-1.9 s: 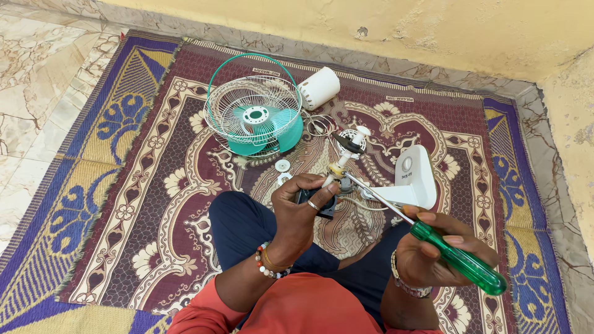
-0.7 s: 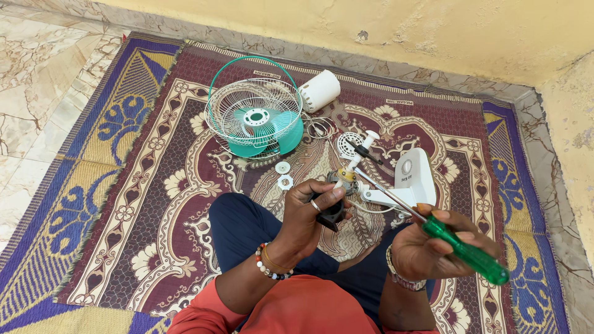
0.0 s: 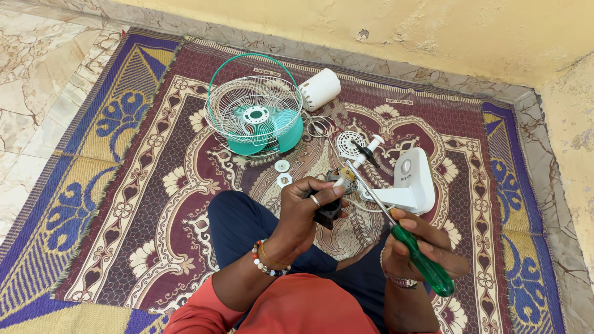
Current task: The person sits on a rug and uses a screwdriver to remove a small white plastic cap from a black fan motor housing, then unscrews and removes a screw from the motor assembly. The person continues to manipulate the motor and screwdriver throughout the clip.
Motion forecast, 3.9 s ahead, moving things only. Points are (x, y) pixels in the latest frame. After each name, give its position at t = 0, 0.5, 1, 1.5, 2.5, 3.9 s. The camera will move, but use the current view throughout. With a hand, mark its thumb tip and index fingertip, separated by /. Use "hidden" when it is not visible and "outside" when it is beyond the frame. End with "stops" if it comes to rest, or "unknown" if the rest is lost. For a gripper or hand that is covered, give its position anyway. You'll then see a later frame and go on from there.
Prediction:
green-handled screwdriver: (402, 234) (394, 227) (394, 227) (405, 233) (390, 225) (394, 232)
right hand: (424, 246)/(430, 240) (388, 236)/(418, 232) (394, 232)/(421, 234) (407, 242)/(434, 244) (404, 241)/(413, 222) (391, 242)/(421, 246)

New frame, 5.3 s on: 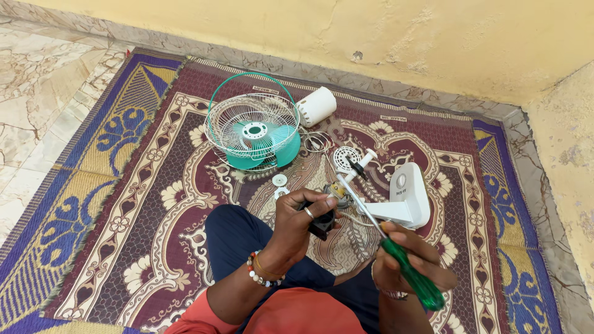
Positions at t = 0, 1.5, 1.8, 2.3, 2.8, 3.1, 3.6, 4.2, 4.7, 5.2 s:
green-handled screwdriver: (392, 246) (391, 247) (384, 245) (412, 263) (445, 252) (423, 221) (395, 222) (388, 225) (395, 219) (405, 225)
black gearbox housing: (320, 222) (322, 226) (321, 228) (320, 228) (315, 225) (322, 230) (312, 219) (313, 224) (309, 222) (318, 209)
white gear shaft with knob and black cover plate: (355, 171) (357, 173) (356, 175) (352, 177) (347, 176) (364, 197) (359, 206) (360, 212) (368, 208) (376, 209)
left hand: (329, 202)/(331, 202) (329, 203)/(335, 210) (328, 204)/(334, 213) (325, 204)/(331, 211) (318, 200)/(327, 211) (334, 216)/(337, 221) (331, 217)/(329, 211) (331, 222)/(332, 215) (324, 215)/(326, 212) (327, 228)/(321, 197)
right hand: (388, 253)/(415, 254) (399, 252)/(417, 253) (400, 264)/(404, 252) (421, 273)/(443, 275) (465, 262)/(479, 251) (406, 214)/(409, 214) (372, 222)/(372, 200) (362, 222)/(368, 200) (385, 210)/(384, 213) (389, 217)/(393, 197)

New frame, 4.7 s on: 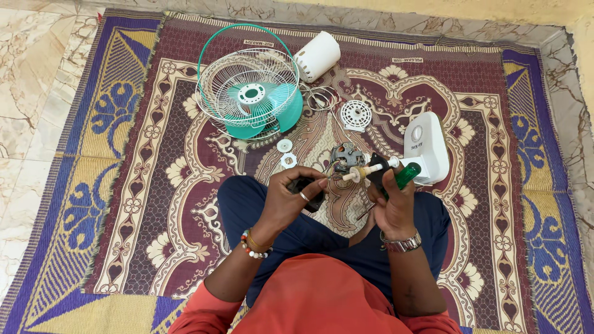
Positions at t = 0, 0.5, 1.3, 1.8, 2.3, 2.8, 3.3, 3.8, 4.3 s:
green-handled screwdriver: (401, 180) (412, 188) (405, 215) (400, 218) (396, 219) (395, 216) (391, 218) (385, 219) (386, 215)
black gearbox housing: (307, 191) (315, 178) (328, 186) (329, 189) (330, 189) (332, 188) (331, 192) (332, 192) (329, 186)
white gear shaft with knob and black cover plate: (370, 170) (379, 172) (376, 187) (371, 189) (370, 189) (371, 185) (363, 189) (357, 189) (354, 179)
left hand: (322, 183)/(325, 180) (326, 196)/(318, 164) (334, 200)/(331, 168) (326, 204)/(334, 173) (328, 203)/(334, 173) (340, 201)/(335, 171) (339, 210)/(333, 179) (342, 209)/(335, 176) (339, 199)/(328, 169)
right hand: (390, 172)/(389, 173) (394, 181)/(398, 157) (367, 205)/(398, 174) (360, 204)/(393, 177) (358, 205)/(392, 180) (361, 198)/(401, 177) (356, 205)/(391, 177) (348, 207)/(380, 182) (354, 202)/(377, 166)

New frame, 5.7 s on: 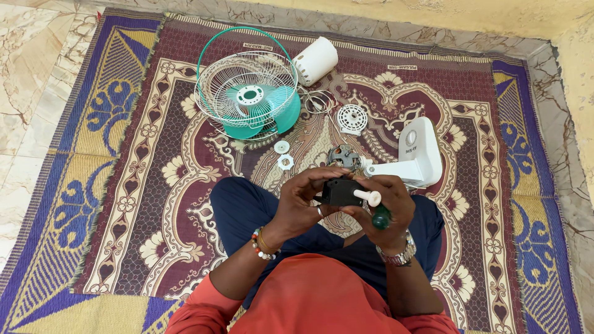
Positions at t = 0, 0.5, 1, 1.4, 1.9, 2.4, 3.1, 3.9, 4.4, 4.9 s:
green-handled screwdriver: (381, 217) (372, 226) (376, 228) (374, 225) (373, 224) (374, 222) (359, 202) (360, 182) (370, 179) hidden
black gearbox housing: (337, 192) (337, 193) (336, 196) (334, 192) (334, 191) (334, 191) (325, 192) (322, 170) (325, 164) (321, 140)
white gear shaft with knob and black cover plate: (361, 195) (356, 206) (357, 206) (350, 201) (353, 198) (352, 198) (334, 188) (318, 181) (317, 173) (308, 149)
left hand: (343, 211)/(339, 177) (336, 213)/(338, 183) (332, 209)/(338, 178) (328, 201)/(336, 177) (330, 203)/(334, 176) (330, 206)/(333, 177) (318, 189)/(327, 179) (319, 181)/(308, 168) (323, 173)/(311, 165) (320, 148)/(309, 135)
right hand: (339, 209)/(360, 179) (338, 207)/(360, 185) (338, 218)/(360, 187) (336, 216)/(357, 183) (338, 211)/(357, 183) (338, 209)/(355, 180) (335, 203)/(334, 175) (334, 176)/(337, 161) (351, 167)/(354, 154) (369, 177)/(379, 170)

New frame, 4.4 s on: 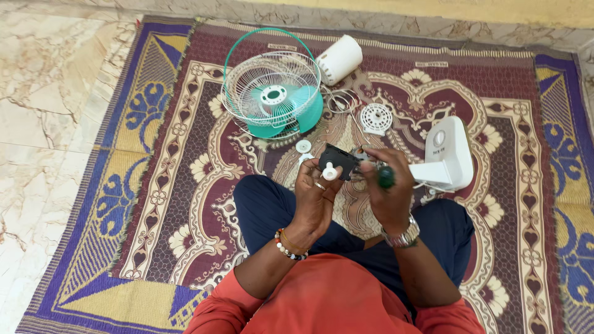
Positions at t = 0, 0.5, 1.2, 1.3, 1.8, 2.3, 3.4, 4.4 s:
green-handled screwdriver: (384, 176) hidden hidden hidden (401, 194) (375, 191) (354, 197) (382, 191)
black gearbox housing: (338, 161) (332, 138) (345, 131) (344, 132) (284, 181) (296, 184) (310, 188) (312, 189)
white gear shaft with knob and black cover plate: (329, 171) (319, 147) (331, 146) (330, 147) (273, 184) (291, 177) (312, 183) (310, 185)
left hand: (336, 171)/(323, 162) (331, 145)/(320, 133) (341, 140)/(327, 128) (341, 144)/(327, 130) (282, 188)/(276, 177) (294, 185)/(294, 180) (310, 188)/(313, 181) (309, 190)/(314, 178)
right hand: (364, 164)/(367, 151) (380, 175)/(390, 168) (375, 163)/(388, 153) (373, 155)/(386, 143) (387, 189)/(391, 187) (373, 190)/(371, 188) (358, 192)/(352, 193) (400, 187)/(381, 186)

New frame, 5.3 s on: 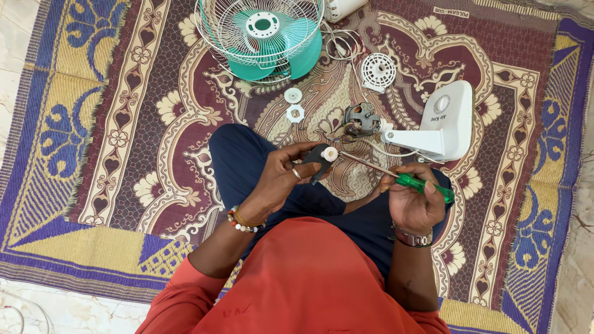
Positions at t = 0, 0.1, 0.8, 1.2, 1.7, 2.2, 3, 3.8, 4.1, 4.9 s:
green-handled screwdriver: (399, 178) (399, 178) (397, 178) (399, 177) (397, 176) (395, 178) (447, 180) (424, 166) (413, 159) (405, 155)
black gearbox housing: (319, 161) (319, 160) (321, 160) (321, 158) (321, 157) (322, 155) (336, 149) (342, 151) stops
white gear shaft with knob and black cover plate: (329, 154) (329, 154) (330, 153) (330, 151) (330, 150) (331, 148) (346, 142) (354, 144) stops
left hand: (318, 166)/(324, 145) (318, 166)/(324, 145) (318, 165)/(324, 144) (318, 164)/(325, 144) (319, 163)/(324, 144) (320, 161)/(326, 143) (331, 154)/(338, 135) (340, 157)/(344, 137) stops
right hand: (432, 186)/(402, 172) (432, 186)/(402, 172) (430, 185)/(401, 172) (431, 185)/(402, 171) (428, 184)/(401, 170) (426, 184)/(398, 172) (439, 189)/(455, 171) (422, 171)/(507, 164) (408, 166)/(496, 159) (400, 158)/(481, 149)

